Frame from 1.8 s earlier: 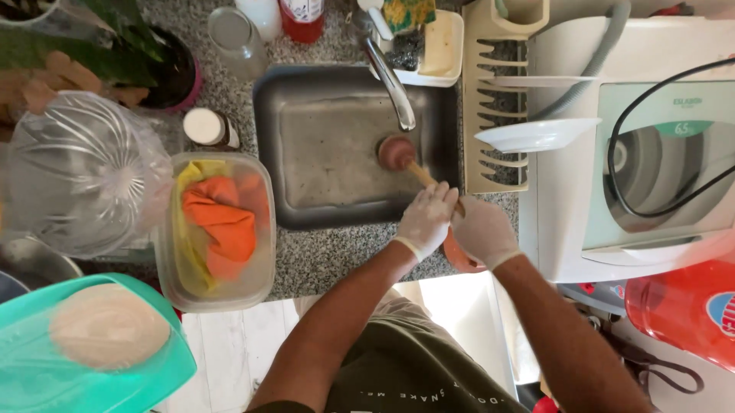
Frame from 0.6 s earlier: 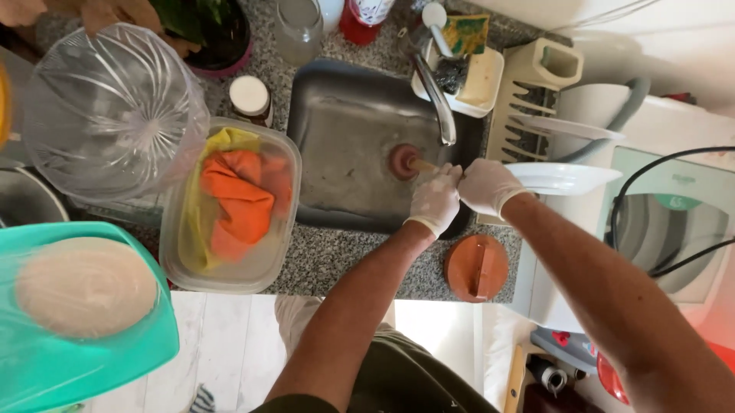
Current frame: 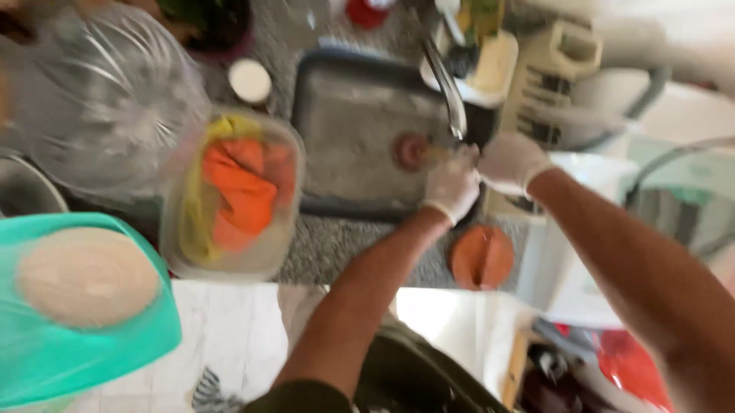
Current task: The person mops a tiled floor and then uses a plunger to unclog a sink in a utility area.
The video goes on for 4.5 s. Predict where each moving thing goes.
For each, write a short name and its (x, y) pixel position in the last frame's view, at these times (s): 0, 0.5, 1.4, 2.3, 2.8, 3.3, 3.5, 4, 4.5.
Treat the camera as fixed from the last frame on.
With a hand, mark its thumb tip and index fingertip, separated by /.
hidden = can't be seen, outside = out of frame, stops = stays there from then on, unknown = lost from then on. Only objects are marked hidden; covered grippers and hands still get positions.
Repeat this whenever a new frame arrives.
left hand: (473, 171)/(477, 153) (452, 171)/(462, 154) (459, 169)/(466, 148) (446, 175)/(456, 156) (471, 178)/(475, 153) (451, 165)/(459, 148) (449, 167)/(455, 158) (459, 165)/(464, 145) (465, 164)/(465, 147)
right hand: (477, 163)/(494, 169) (455, 163)/(465, 180) (467, 170)/(477, 184) (450, 167)/(460, 177) (473, 175)/(485, 184) (452, 155)/(466, 167) (447, 161)/(460, 172) (462, 166)/(471, 174) (476, 159)/(486, 166)

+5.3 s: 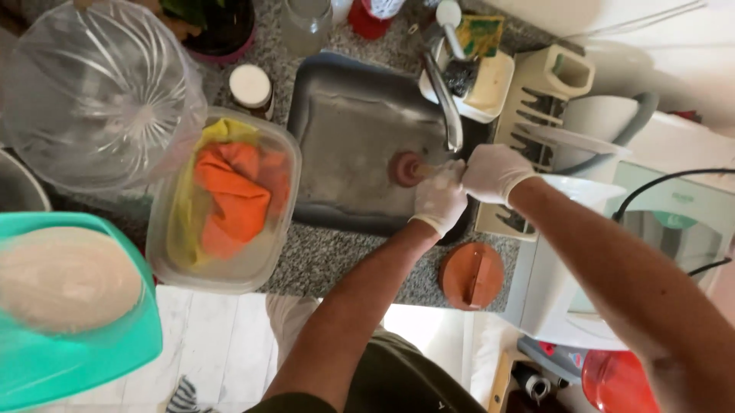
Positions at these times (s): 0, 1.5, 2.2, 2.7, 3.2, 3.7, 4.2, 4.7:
left hand: (458, 181)/(467, 162) (449, 185)/(456, 166) (448, 188)/(455, 174) (446, 185)/(453, 167) (447, 189)/(455, 168) (454, 184)/(463, 168) (456, 191)/(459, 165) (448, 184)/(456, 166)

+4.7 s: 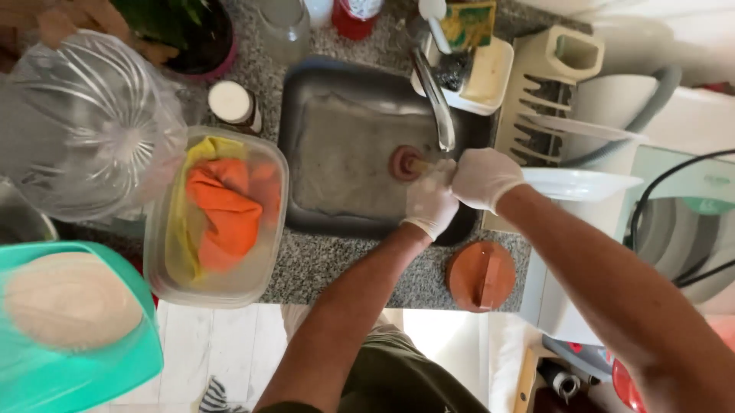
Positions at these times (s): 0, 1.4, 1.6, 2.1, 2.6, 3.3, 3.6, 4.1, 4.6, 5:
left hand: (451, 182)/(458, 163) (463, 190)/(467, 175) (467, 188)/(473, 175) (451, 185)/(458, 174) (464, 189)/(468, 186) (461, 189)/(463, 173) (459, 189)/(463, 181) (446, 190)/(445, 192) (459, 191)/(459, 179) (448, 192)/(453, 175)
right hand: (450, 179)/(463, 193) (469, 197)/(480, 212) (477, 195)/(489, 208) (451, 179)/(463, 195) (466, 193)/(476, 208) (460, 188)/(474, 203) (461, 187)/(474, 205) (447, 183)/(456, 194) (454, 187)/(469, 202) (443, 183)/(454, 199)

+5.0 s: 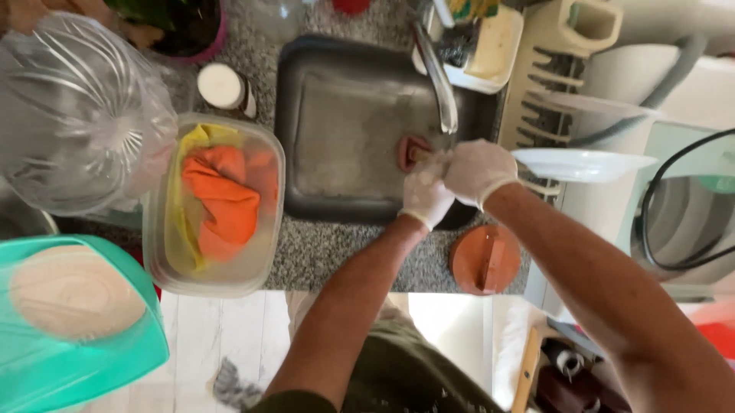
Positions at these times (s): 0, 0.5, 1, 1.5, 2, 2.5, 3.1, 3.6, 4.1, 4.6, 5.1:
left hand: (452, 173)/(457, 156) (462, 172)/(465, 163) (449, 167)/(458, 157) (465, 167)/(469, 157) (449, 164)/(454, 152) (474, 164)/(480, 147) (461, 162)/(468, 150) (485, 160)/(492, 154) (457, 151)/(462, 141) (490, 157)/(493, 148) (467, 150)/(473, 141)
right hand: (446, 164)/(458, 181) (461, 168)/(477, 188) (449, 158)/(460, 176) (466, 166)/(481, 185) (454, 161)/(461, 174) (475, 175)/(493, 183) (449, 159)/(472, 174) (479, 155)/(504, 161) (443, 152)/(469, 159) (473, 164)/(513, 180) (450, 156)/(476, 164)

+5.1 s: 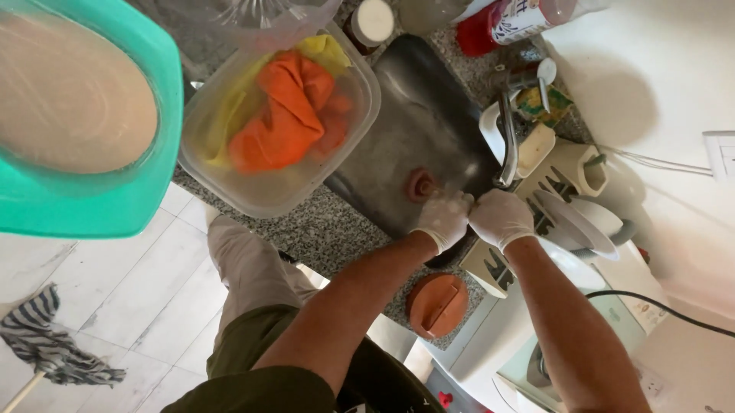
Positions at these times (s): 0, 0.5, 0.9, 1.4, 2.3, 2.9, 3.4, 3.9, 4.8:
red rubber plunger with wooden handle: (427, 189) (434, 195) (429, 190) (426, 188) (426, 183) (440, 188) (428, 180) (434, 189) (387, 195)
left hand: (463, 209)/(469, 206) (482, 229)/(482, 220) (472, 217)/(473, 215) (462, 220)/(464, 213) (457, 210)/(462, 205) (488, 226)/(493, 221) (460, 207)/(464, 204) (473, 231)/(475, 224) (374, 244)/(392, 230)
right hand: (464, 205)/(473, 223) (483, 230)/(492, 240) (479, 219)/(487, 227) (466, 215)/(471, 230) (467, 203)/(475, 219) (493, 227)/(496, 238) (469, 206)/(476, 219) (482, 224)/(488, 244) (395, 256)/(399, 257)

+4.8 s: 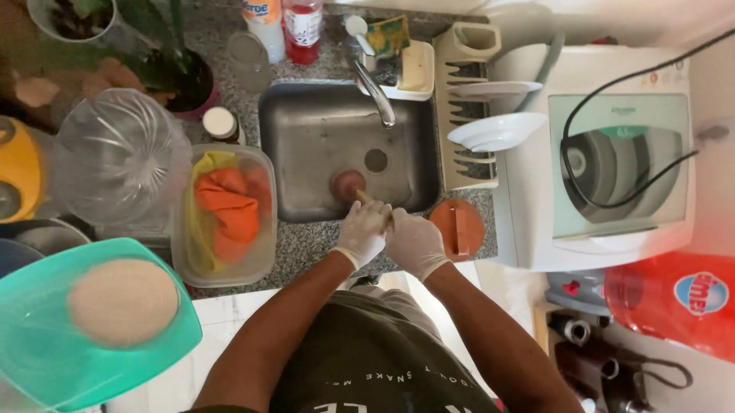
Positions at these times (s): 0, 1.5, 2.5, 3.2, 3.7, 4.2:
red rubber plunger with wooden handle: (357, 193) (327, 180) stops
left hand: (386, 229)/(389, 209) (310, 166)/(308, 151) (322, 171)/(312, 153) stops
right hand: (387, 230)/(395, 226) (359, 266)/(388, 231) (371, 253)/(389, 233) (364, 253)/(385, 232) (364, 255)/(383, 234) (368, 250)/(383, 233)

